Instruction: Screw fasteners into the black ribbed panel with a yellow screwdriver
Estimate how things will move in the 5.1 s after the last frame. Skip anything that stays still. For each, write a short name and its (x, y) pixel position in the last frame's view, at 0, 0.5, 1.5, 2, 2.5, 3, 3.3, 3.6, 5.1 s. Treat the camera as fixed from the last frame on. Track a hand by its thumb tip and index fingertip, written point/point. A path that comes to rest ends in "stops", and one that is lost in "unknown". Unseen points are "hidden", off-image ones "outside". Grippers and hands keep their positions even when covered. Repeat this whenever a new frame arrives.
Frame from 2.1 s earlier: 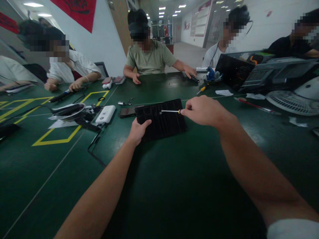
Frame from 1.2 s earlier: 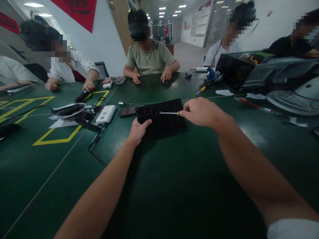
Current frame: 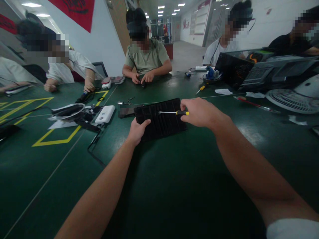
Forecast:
right hand: (184, 117)/(182, 112) (183, 115)/(183, 113) (182, 114)/(183, 113) (182, 114)/(184, 114) (181, 114)/(184, 114) (179, 113)/(184, 114) (179, 113)/(185, 114) (182, 115)/(183, 112) (183, 115)/(185, 112)

